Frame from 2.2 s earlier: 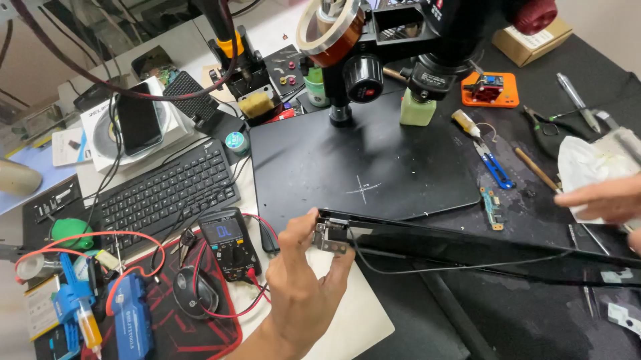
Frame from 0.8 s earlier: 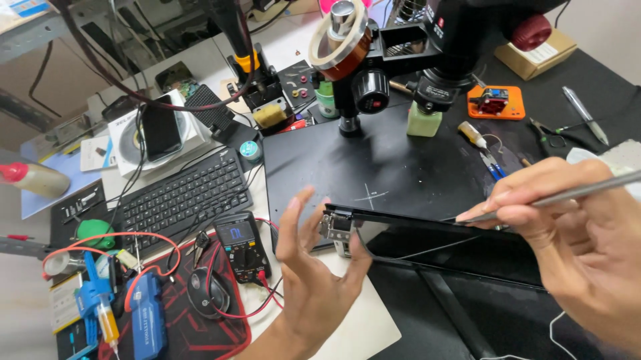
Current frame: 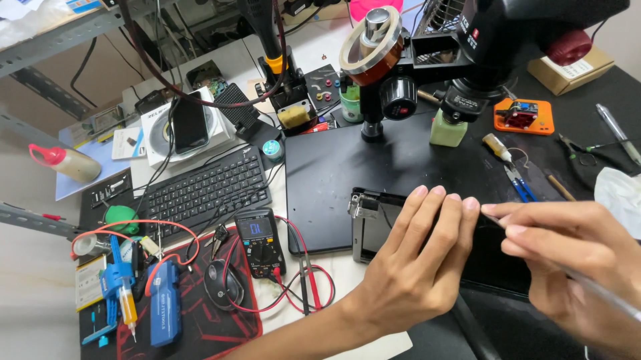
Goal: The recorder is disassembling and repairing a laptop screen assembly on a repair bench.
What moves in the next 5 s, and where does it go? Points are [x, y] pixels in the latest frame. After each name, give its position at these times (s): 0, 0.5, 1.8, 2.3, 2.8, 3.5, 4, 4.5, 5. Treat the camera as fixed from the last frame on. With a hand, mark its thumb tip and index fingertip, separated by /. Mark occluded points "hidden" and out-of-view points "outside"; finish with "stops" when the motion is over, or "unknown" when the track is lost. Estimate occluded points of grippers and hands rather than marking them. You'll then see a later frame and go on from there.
laptop LCD screen assembly with hinges and wires: [486, 250] [491, 252] [505, 256] [518, 259] [515, 260] [522, 259] [525, 258] stops
black Acer screen bezel frame: [486, 248] [491, 250] [505, 254] [518, 257] [516, 258] [522, 257] [526, 257] stops
silver metal pry tool (spudger): [571, 272] [588, 185] outside outside outside outside outside outside outside
left hand: [456, 245]/[467, 201] [449, 249]/[463, 206] [455, 244]/[462, 223] [448, 244]/[465, 229] [456, 247]/[461, 230] [431, 284]/[470, 219] [624, 291]/outside [611, 281]/[633, 259] [616, 280]/[628, 259]
right hand: [522, 233]/[521, 222] [546, 194]/[548, 179] outside outside outside outside outside outside outside

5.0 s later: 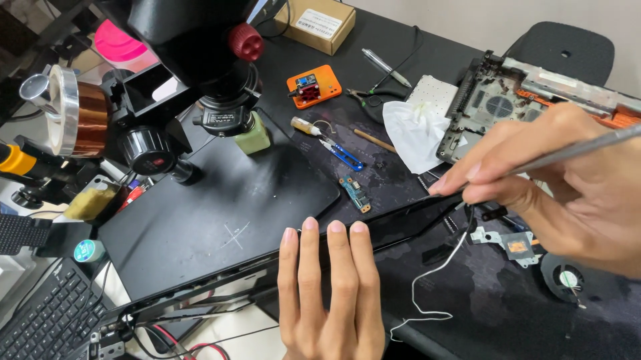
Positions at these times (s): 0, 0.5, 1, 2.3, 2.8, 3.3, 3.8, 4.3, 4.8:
laptop LCD screen assembly with hinges and wires: [274, 275] [276, 276] [288, 241] [300, 306] [306, 301] [311, 309] [315, 320] stops
black Acer screen bezel frame: [274, 273] [276, 274] [288, 241] [300, 306] [306, 301] [311, 309] [315, 320] stops
silver metal pry tool (spudger): [546, 160] [492, 90] [542, 133] [372, 173] [369, 151] [384, 109] [378, 137] [379, 134] [369, 149]
left hand: [354, 248]/[352, 224] [356, 244]/[353, 226] [350, 208]/[339, 181] [266, 226]/[248, 205] [269, 216]/[247, 196] [270, 227]/[243, 203] [278, 248]/[251, 220] [281, 249]/[254, 221] [284, 248]/[259, 221]
right hand: [481, 180]/[490, 156] [466, 133]/[463, 126] [538, 146]/[509, 172] [357, 218]/[378, 214] [368, 190]/[374, 203] [369, 127]/[352, 142] [333, 171]/[336, 159] [331, 173]/[337, 162] [321, 189]/[326, 176]

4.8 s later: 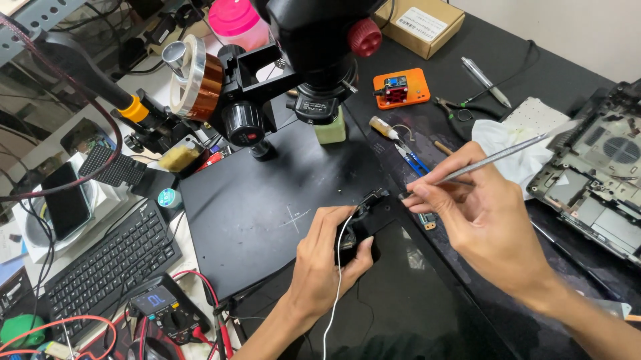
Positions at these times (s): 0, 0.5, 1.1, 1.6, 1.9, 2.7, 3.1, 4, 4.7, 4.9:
laptop LCD screen assembly with hinges and wires: [391, 315] [390, 315] [389, 312] [386, 310] [385, 310] [389, 302] [387, 303] [357, 285] [343, 287] [356, 275]
black Acer screen bezel frame: [391, 315] [389, 315] [388, 313] [385, 310] [384, 309] [387, 297] [385, 298] [354, 286] [340, 289] [352, 277]
silver metal pry tool (spudger): [491, 160] [480, 135] [477, 138] [479, 146] [492, 157] [435, 114] [415, 129] [503, 285] [458, 245] [452, 201]
left hand: [368, 239]/[352, 208] [373, 244]/[357, 211] [372, 241]/[357, 209] [364, 235]/[347, 207] [366, 235]/[346, 204] [371, 245]/[352, 209] [375, 249]/[355, 210] [319, 199]/[297, 182] [281, 214]/[253, 207] [277, 236]/[241, 222]
right hand: [425, 190]/[432, 178] [430, 167]/[436, 159] [425, 172]/[429, 163] [434, 178]/[439, 172] [447, 186]/[449, 180] [403, 160]/[403, 156] [402, 158]/[400, 160] [502, 260]/[484, 274] [419, 290]/[444, 275] [415, 257]/[439, 231]

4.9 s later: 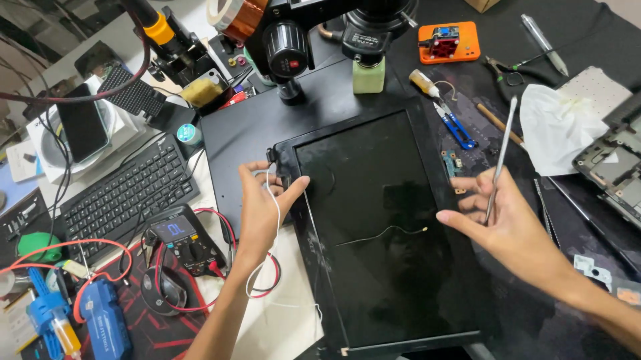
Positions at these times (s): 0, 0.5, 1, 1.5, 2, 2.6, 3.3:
laptop LCD screen assembly with hinges and wires: [381, 230] [360, 218] [349, 189] stops
black Acer screen bezel frame: [381, 230] [357, 217] [344, 188] [349, 181] [351, 182] [349, 185] [347, 175]
silver metal pry tool (spudger): [501, 162] [378, 117] [294, 100] [295, 106] [485, 82] [509, 151] hidden
left hand: [306, 181]/[267, 164] [288, 278]/[237, 248] [307, 290]/[276, 268] [305, 287]/[272, 263] unknown
right hand: [449, 217]/[480, 193] [374, 170]/[387, 147] [312, 134]/[322, 120] [316, 133]/[322, 122] [487, 109]/[478, 117] [524, 153]/[513, 144] [436, 157]/[455, 139]

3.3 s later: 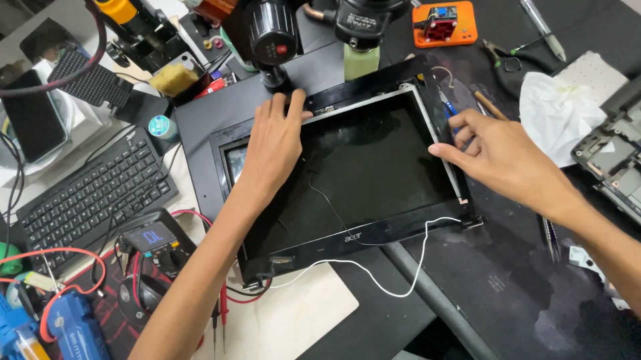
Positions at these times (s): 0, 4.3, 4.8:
black Acer screen bezel frame: [343, 170] [358, 155] [359, 156]
left hand: [299, 119]/[300, 98] [255, 289]/[246, 268] [253, 279]/[246, 267]

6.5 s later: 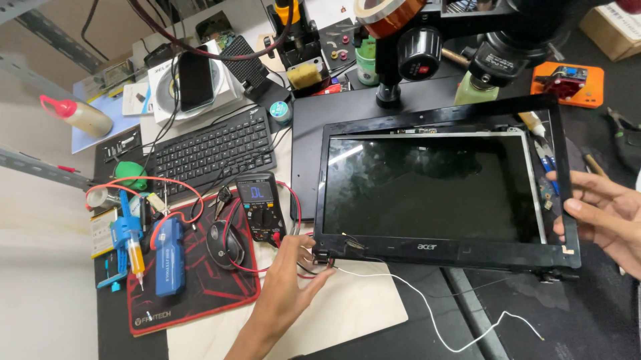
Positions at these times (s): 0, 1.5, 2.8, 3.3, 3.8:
black Acer screen bezel frame: [441, 185] [435, 169] outside outside outside
left hand: [330, 272]/[312, 242] [305, 221]/[302, 222] outside outside outside
right hand: [569, 205]/[554, 180] [607, 206]/[605, 191] outside outside outside

